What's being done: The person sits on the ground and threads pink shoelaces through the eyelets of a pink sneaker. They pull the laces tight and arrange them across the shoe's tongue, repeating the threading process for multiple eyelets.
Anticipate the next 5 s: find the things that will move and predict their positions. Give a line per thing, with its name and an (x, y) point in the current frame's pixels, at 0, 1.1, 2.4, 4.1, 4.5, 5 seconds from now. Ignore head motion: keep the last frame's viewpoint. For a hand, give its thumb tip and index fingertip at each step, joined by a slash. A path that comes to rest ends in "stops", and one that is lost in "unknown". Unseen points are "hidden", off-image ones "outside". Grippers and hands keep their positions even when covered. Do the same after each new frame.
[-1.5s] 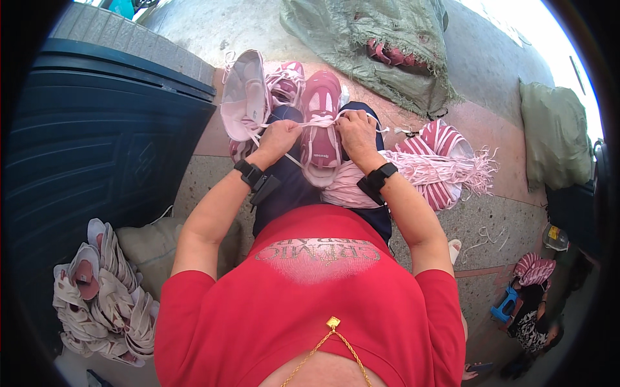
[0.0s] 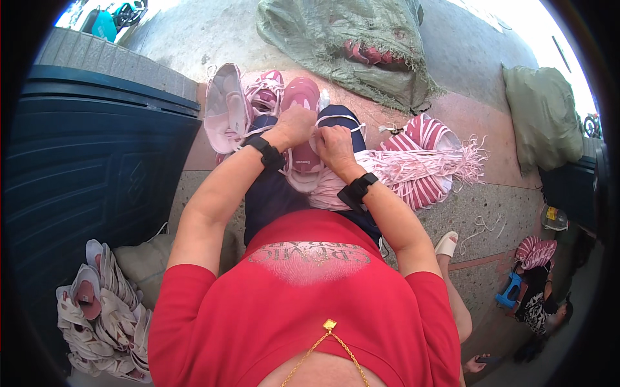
pink shoelace: (316, 128) (303, 127) stops
left hand: (310, 124)/(307, 122) (286, 121)/(286, 115) (284, 124)/(282, 119) (162, 59)/(163, 68) (170, 109)/(171, 115) (285, 147)/(286, 146)
right hand: (318, 137)/(318, 135) (417, 71)/(407, 68) (350, 130)/(351, 129) unknown

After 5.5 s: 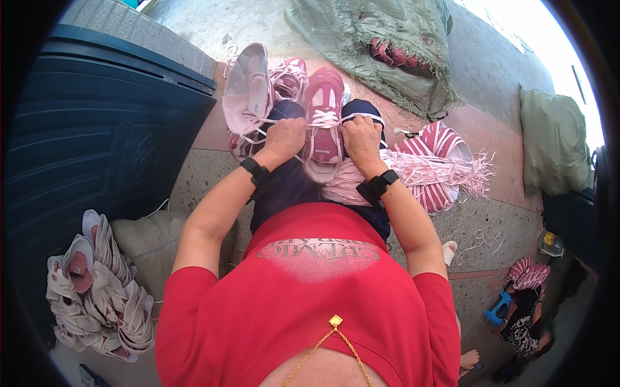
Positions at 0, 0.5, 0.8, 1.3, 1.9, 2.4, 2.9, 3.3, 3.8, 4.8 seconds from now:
left hand: (304, 127)/(301, 129) (309, 137)/(305, 133) (314, 134)/(312, 133) (319, 120)/(317, 116) (316, 133)/(313, 133) (319, 130)/(320, 123) (327, 142)/(328, 132) (321, 152)/(320, 146) (321, 150)/(320, 144) (286, 122)/(285, 120)
right hand: (342, 130)/(346, 129) (340, 135)/(343, 131) (344, 133)/(340, 128) (338, 131)/(338, 129) (336, 124)/(346, 116) (332, 136)/(331, 123) (346, 132)/(347, 135) (333, 130)/(333, 131) (332, 133)/(330, 131) (341, 121)/(334, 115)

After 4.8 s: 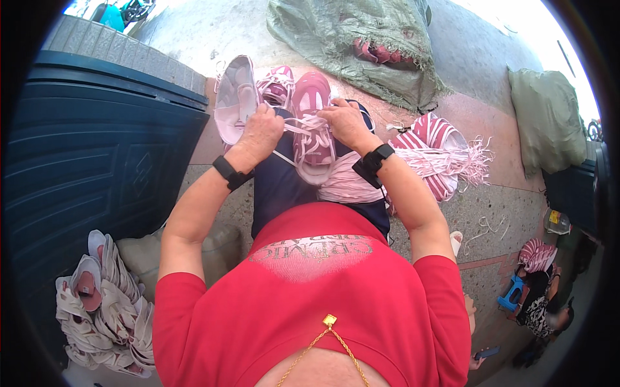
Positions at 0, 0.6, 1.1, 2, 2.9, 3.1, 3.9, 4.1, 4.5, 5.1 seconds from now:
left hand: (276, 129)/(275, 127) (131, 138)/(131, 137) (102, 150)/(103, 151) (237, 121)/(235, 114) (317, 125)/(313, 124) (270, 91)/(269, 99) (170, 102)/(175, 102) (278, 106)/(278, 110) (281, 112)/(275, 113) (246, 92)/(247, 98)
right hand: (330, 122)/(322, 117) (339, 122)/(341, 121) (334, 135)/(332, 130) (330, 131)/(328, 123) (321, 126)/(317, 123) (321, 129)/(320, 123) (324, 139)/(331, 137) (319, 144)/(329, 142) (341, 152)/(345, 161) (516, 195)/(514, 199)

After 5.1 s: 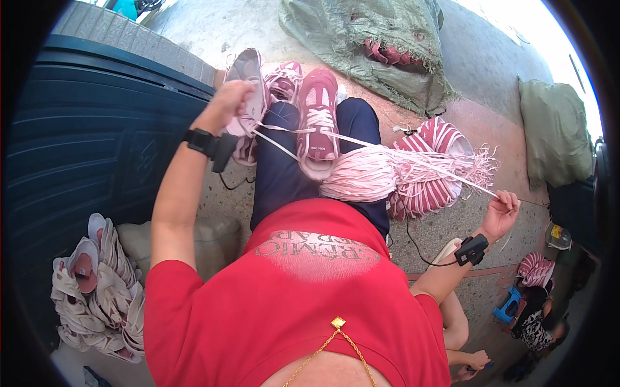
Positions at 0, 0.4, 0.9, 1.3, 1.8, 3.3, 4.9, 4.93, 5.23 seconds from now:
left hand: (252, 84)/(252, 91) (112, 78)/(116, 77) (298, 136)/(296, 136) (301, 134)/(298, 133) (309, 144)/(301, 135) (316, 112)/(321, 97) (203, 46)/(205, 50) (202, 54)/(203, 58) (284, 115)/(287, 122)
right hand: (519, 203)/(516, 207) (519, 180)/(518, 171) (347, 147)/(345, 146) (342, 135)/(342, 134) (335, 134)/(341, 132) (552, 99)/(541, 100) (479, 83)/(474, 82) (452, 88)/(447, 87) (347, 140)/(347, 142)

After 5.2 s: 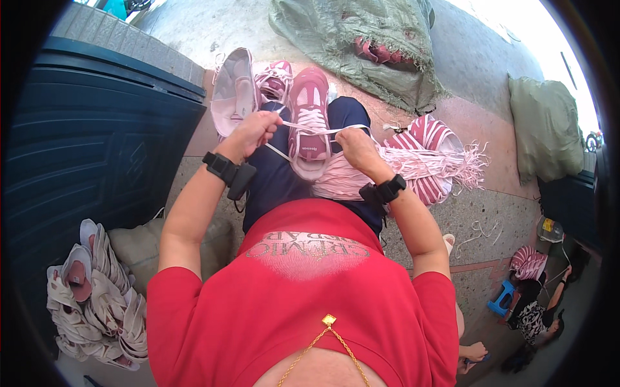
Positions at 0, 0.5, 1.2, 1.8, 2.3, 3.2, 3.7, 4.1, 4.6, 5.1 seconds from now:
pink shoelace: (311, 123) (310, 122) (311, 121) (314, 121) (320, 116) (311, 122) (305, 124) (327, 114) (311, 125) (311, 124)
left hand: (276, 114)/(279, 122) (286, 136)/(285, 138) (293, 137)/(289, 139) (309, 137)/(305, 133) (319, 114)/(314, 113) (287, 125)/(291, 112) (294, 125)/(299, 115) (326, 118)/(328, 123) (258, 111)/(256, 117) (284, 142)/(283, 142)
right hand: (340, 139)/(339, 141) (331, 138)/(330, 136) (327, 137)/(333, 135) (333, 143)/(330, 138) (322, 144)/(317, 136) (307, 141)/(307, 140) (417, 84)/(417, 100) (413, 65)/(407, 73) (344, 139)/(342, 135) (339, 141)/(339, 140)

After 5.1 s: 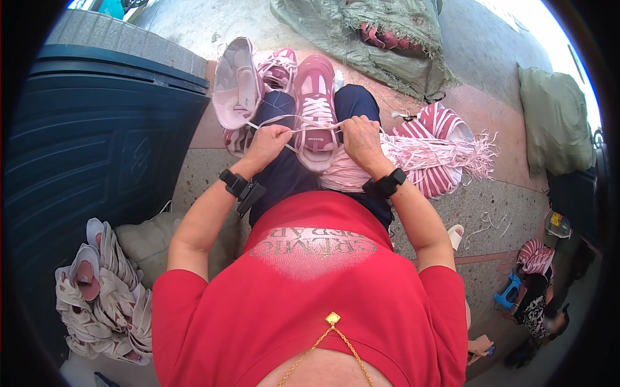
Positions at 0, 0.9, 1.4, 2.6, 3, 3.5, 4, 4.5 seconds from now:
pink sneaker upper with laces: (316, 114) (317, 113) (317, 111) (314, 107) (315, 108) (319, 110) (318, 126) (298, 72)
pink shoelace: (317, 114) (318, 112) (318, 111) (315, 105) (317, 95) (320, 113) (320, 113) hidden
pink sneaker upper without laces: (237, 83) (237, 83) (237, 83) (237, 83) (237, 83) (244, 84) (296, 110) (316, 111)
left hand: (289, 133)/(289, 133) (299, 128)/(295, 131) (301, 136)/(295, 140) (296, 133)/(301, 125) (308, 79)/(308, 79) (232, 83)/(222, 80) (256, 114)/(238, 119) (273, 122)/(280, 122)
right hand: (347, 131)/(347, 130) (337, 131)/(341, 127) (332, 140)/(343, 133) (338, 130)/(335, 126) (327, 78)/(331, 69) (400, 131)/(400, 127) (234, 163)/(239, 138) (339, 130)/(330, 122)

